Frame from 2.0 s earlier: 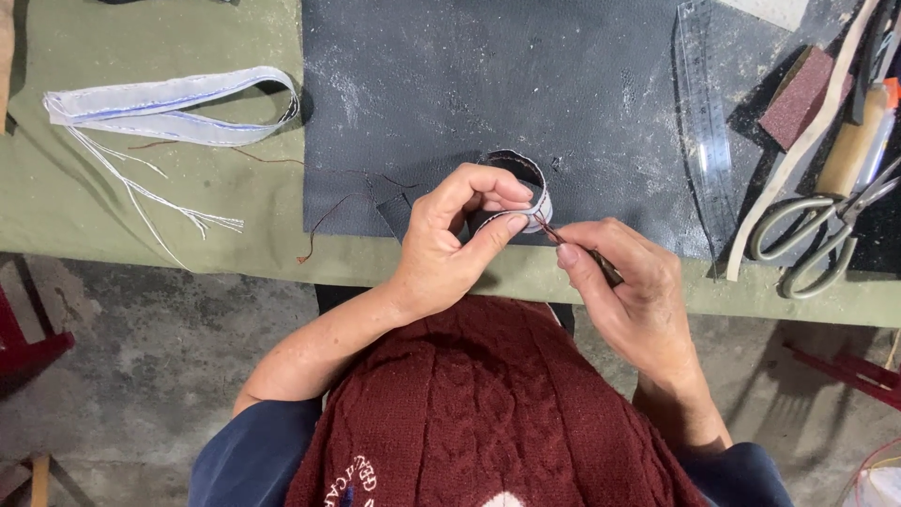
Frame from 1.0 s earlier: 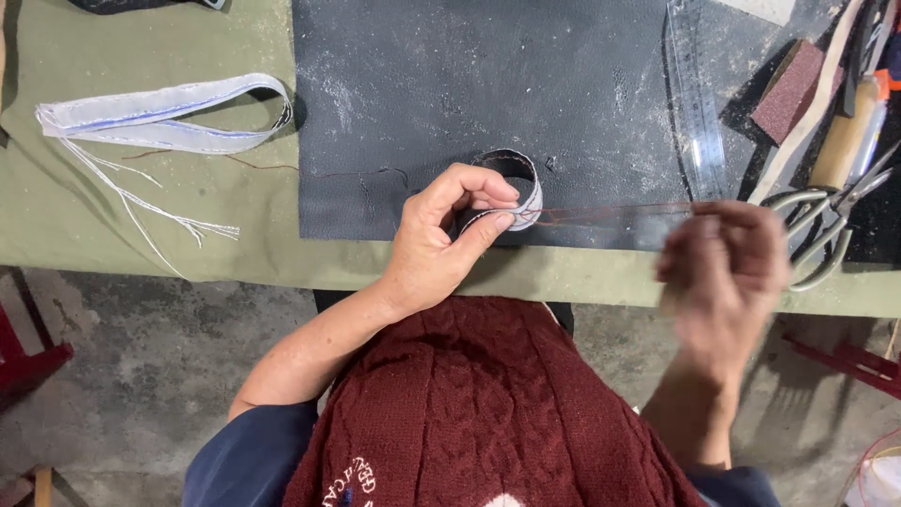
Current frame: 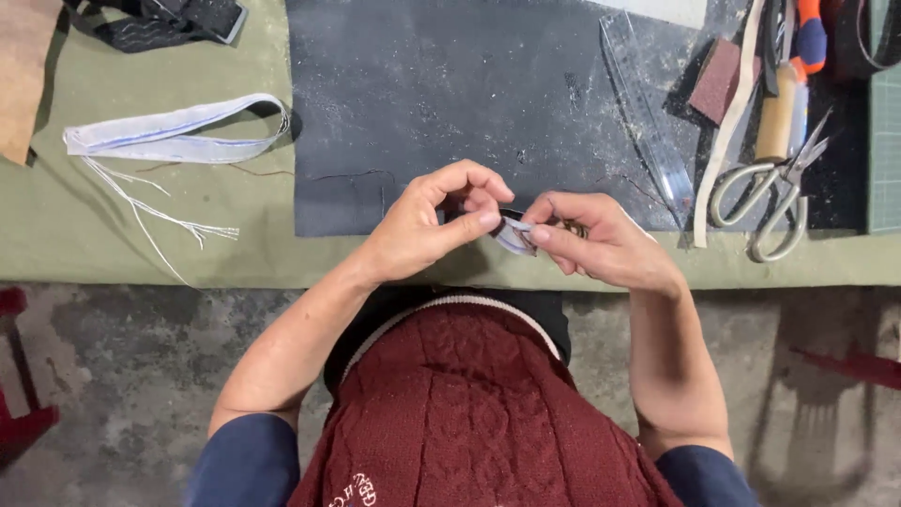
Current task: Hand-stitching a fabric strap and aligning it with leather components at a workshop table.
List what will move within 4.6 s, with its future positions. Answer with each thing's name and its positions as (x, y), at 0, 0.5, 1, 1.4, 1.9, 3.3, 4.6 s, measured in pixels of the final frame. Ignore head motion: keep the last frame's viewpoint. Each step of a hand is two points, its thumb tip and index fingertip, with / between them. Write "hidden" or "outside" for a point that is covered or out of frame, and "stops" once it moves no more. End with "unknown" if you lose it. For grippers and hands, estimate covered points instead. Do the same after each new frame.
black leather strap with white lining: (515, 235) (555, 226) (560, 204) (505, 158) (505, 169) (547, 186) (517, 183)
stitching awl: (573, 228) (631, 226) (635, 207) (563, 191) (566, 175) (622, 197) (591, 208)
brown stitching thread: (516, 214) (492, 189) (470, 154) (485, 156) (503, 159) (520, 167) (501, 161)
left hand: (499, 216)/(507, 197) (450, 170)/(449, 175) (410, 120)/(411, 132) (515, 176)/(493, 141) (480, 162)/(473, 140) (527, 175)/(547, 131) (494, 121)/(513, 136)
right hand: (531, 228)/(523, 243) (588, 227)/(578, 236) (587, 206)/(577, 213) (525, 174)/(516, 161) (526, 165)/(521, 158) (583, 173)/(563, 174) (555, 179)/(550, 179)

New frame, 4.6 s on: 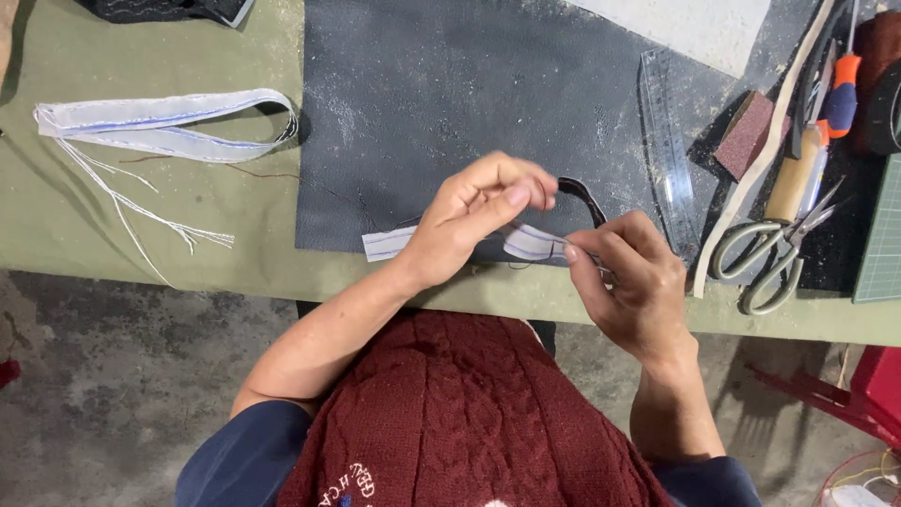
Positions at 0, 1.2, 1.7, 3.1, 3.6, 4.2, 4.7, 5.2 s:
black leather strap with white lining: (538, 245) (548, 233) (565, 245) (656, 244) (618, 263) (626, 254) (588, 202) (548, 219)
stitching awl: (608, 277) hidden hidden (754, 304) (786, 279) (809, 280) (661, 175) (603, 275)
brown stitching thread: (528, 228) (534, 235) (544, 249) hidden (604, 294) hidden hidden (559, 251)
left hand: (527, 188)/(543, 201) (467, 213)/(494, 197) (469, 219)/(481, 230) (582, 263)/(578, 262) (556, 284)/(537, 318) (546, 248)/(515, 281) (597, 241)/(607, 235) (560, 193)/(575, 192)
right hand: (575, 239)/(571, 240) (631, 229)/(625, 249) (673, 254)/(653, 268) (750, 252)/(763, 252) (746, 231)/(736, 223) (754, 227)/(735, 235) (629, 156)/(651, 107) (559, 266)/(553, 269)

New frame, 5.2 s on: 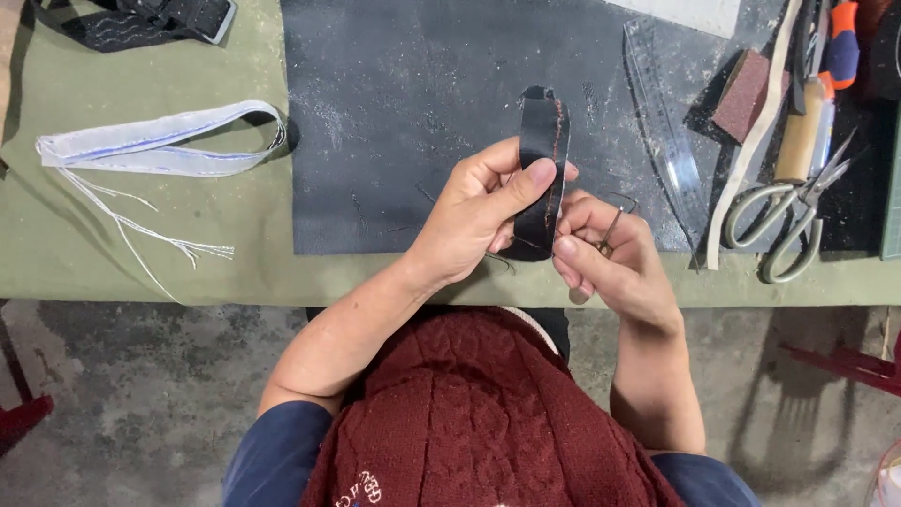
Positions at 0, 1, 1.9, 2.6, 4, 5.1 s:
black leather strap with white lining: (541, 190) (508, 181) (563, 201) (471, 248) (464, 182) (445, 175)
stitching awl: (605, 245) (579, 281) (616, 226) (681, 223) hidden hidden
brown stitching thread: (558, 225) (526, 258) hidden hidden (402, 90) (402, 90)
left hand: (548, 161)/(566, 160) (514, 145)/(530, 145) (570, 263)/(574, 144) (358, 307)/(400, 242) (379, 148)/(375, 132) (486, 213)/(490, 199)
right hand: (559, 241)/(554, 245) (545, 263)/(528, 260) (611, 186)/(571, 171) (630, 226)/(626, 219) (604, 326)/(604, 338) (514, 296)/(507, 294)

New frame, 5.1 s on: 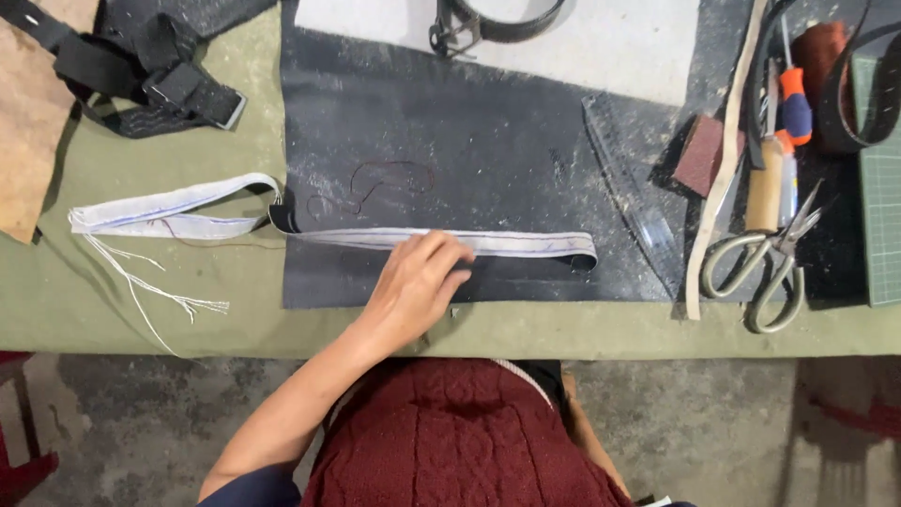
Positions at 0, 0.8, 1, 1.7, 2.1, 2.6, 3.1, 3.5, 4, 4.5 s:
black leather strap with white lining: (429, 241) (478, 233) (481, 233) (473, 237) (471, 230) (503, 247) (496, 241) stops
stitching awl: hidden hidden hidden hidden hidden (590, 277) (551, 237) (553, 257) (542, 259) (537, 258)
left hand: (466, 275)/(470, 262) (641, 230)/(669, 222) (630, 228)/(665, 218) (463, 245)/(470, 225) (502, 303)/(513, 278) (505, 257)/(501, 246) (495, 231)/(488, 240) (493, 250)/(487, 238) stops
right hand: (515, 354)/(509, 351) (543, 367)/(537, 368) (547, 368)/(541, 370) (552, 379)/(554, 377) (655, 390)/(659, 391) (577, 273)/(572, 242) (544, 236)/(529, 215) (537, 257)/(522, 240) (532, 260)/(518, 250) (532, 257)/(516, 248)

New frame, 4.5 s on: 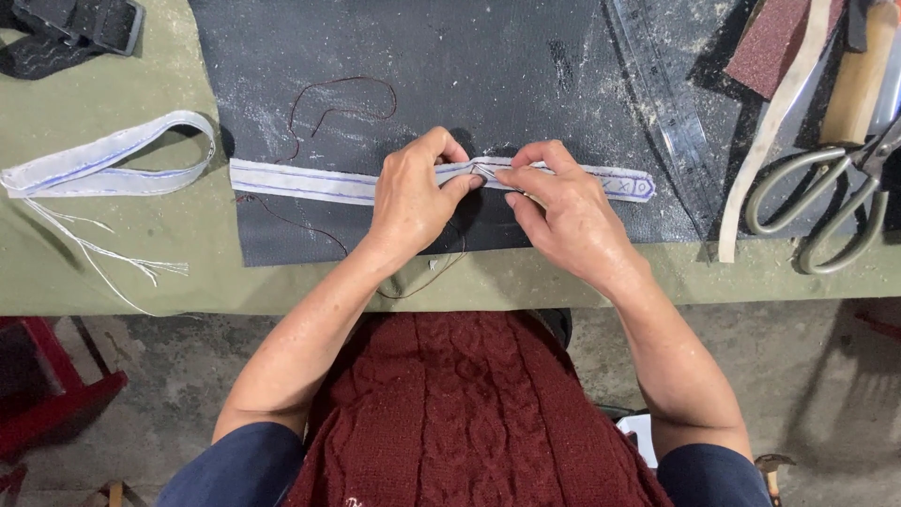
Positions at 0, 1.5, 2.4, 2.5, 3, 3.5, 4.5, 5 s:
black leather strap with white lining: (472, 170) (480, 171) (478, 186) (483, 191) (483, 219) (513, 179) (473, 253) (474, 253)
stitching awl: (524, 194) (521, 183) (520, 187) (530, 187) (535, 190) (521, 196) (530, 227) (525, 222)
brown stitching thread: (343, 82) (343, 82) (343, 82) (343, 82) (350, 99) (502, 144) (463, 115) (468, 155)
left hand: (475, 182)/(463, 165) (457, 168)/(462, 177) (484, 186)/(471, 194) (466, 182)/(460, 184) (488, 184)/(487, 195) (519, 208)/(496, 127) (473, 146)/(486, 85) (491, 175)/(509, 179)
right hand: (517, 194)/(497, 183) (509, 179)/(497, 181) (511, 188)/(501, 187) (524, 187)/(513, 180) (534, 197)/(525, 184) (532, 211)/(517, 200) (519, 226)/(510, 214) (527, 226)/(514, 216)

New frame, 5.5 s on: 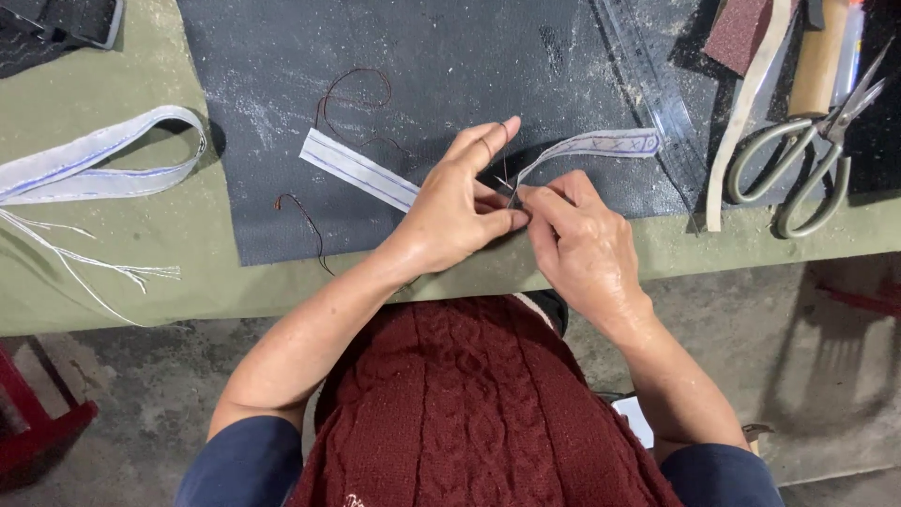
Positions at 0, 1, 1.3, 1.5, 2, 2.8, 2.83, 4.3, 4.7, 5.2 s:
black leather strap with white lining: (512, 201) (491, 218) (490, 224) (491, 226) (494, 232) (505, 242) (505, 242) (520, 218) stops
stitching awl: (528, 204) (557, 240) (556, 245) (560, 245) (562, 251) (561, 263) (560, 263) (579, 255) stops
brown stitching thread: (501, 148) (505, 142) (515, 148) (515, 151) (521, 155) (514, 178) (513, 178) (512, 176) (517, 174) (520, 175)
left hand: (522, 221)/(519, 119) (494, 227)/(531, 111) (495, 230)/(537, 115) (494, 235)/(537, 118) (493, 236)/(542, 123) (511, 244)/(534, 149) (512, 242)/(533, 148) (523, 219)/(537, 148) (523, 215)/(546, 148) (525, 218)/(549, 148)
right hand: (540, 210)/(520, 206) (533, 231)/(532, 215) (538, 239)/(527, 227) (539, 244)/(529, 230) (538, 256)/(522, 241) (560, 275)/(531, 249) (561, 274)/(533, 246) (573, 258)/(564, 239) (571, 252)/(560, 234) (569, 253)/(558, 234)

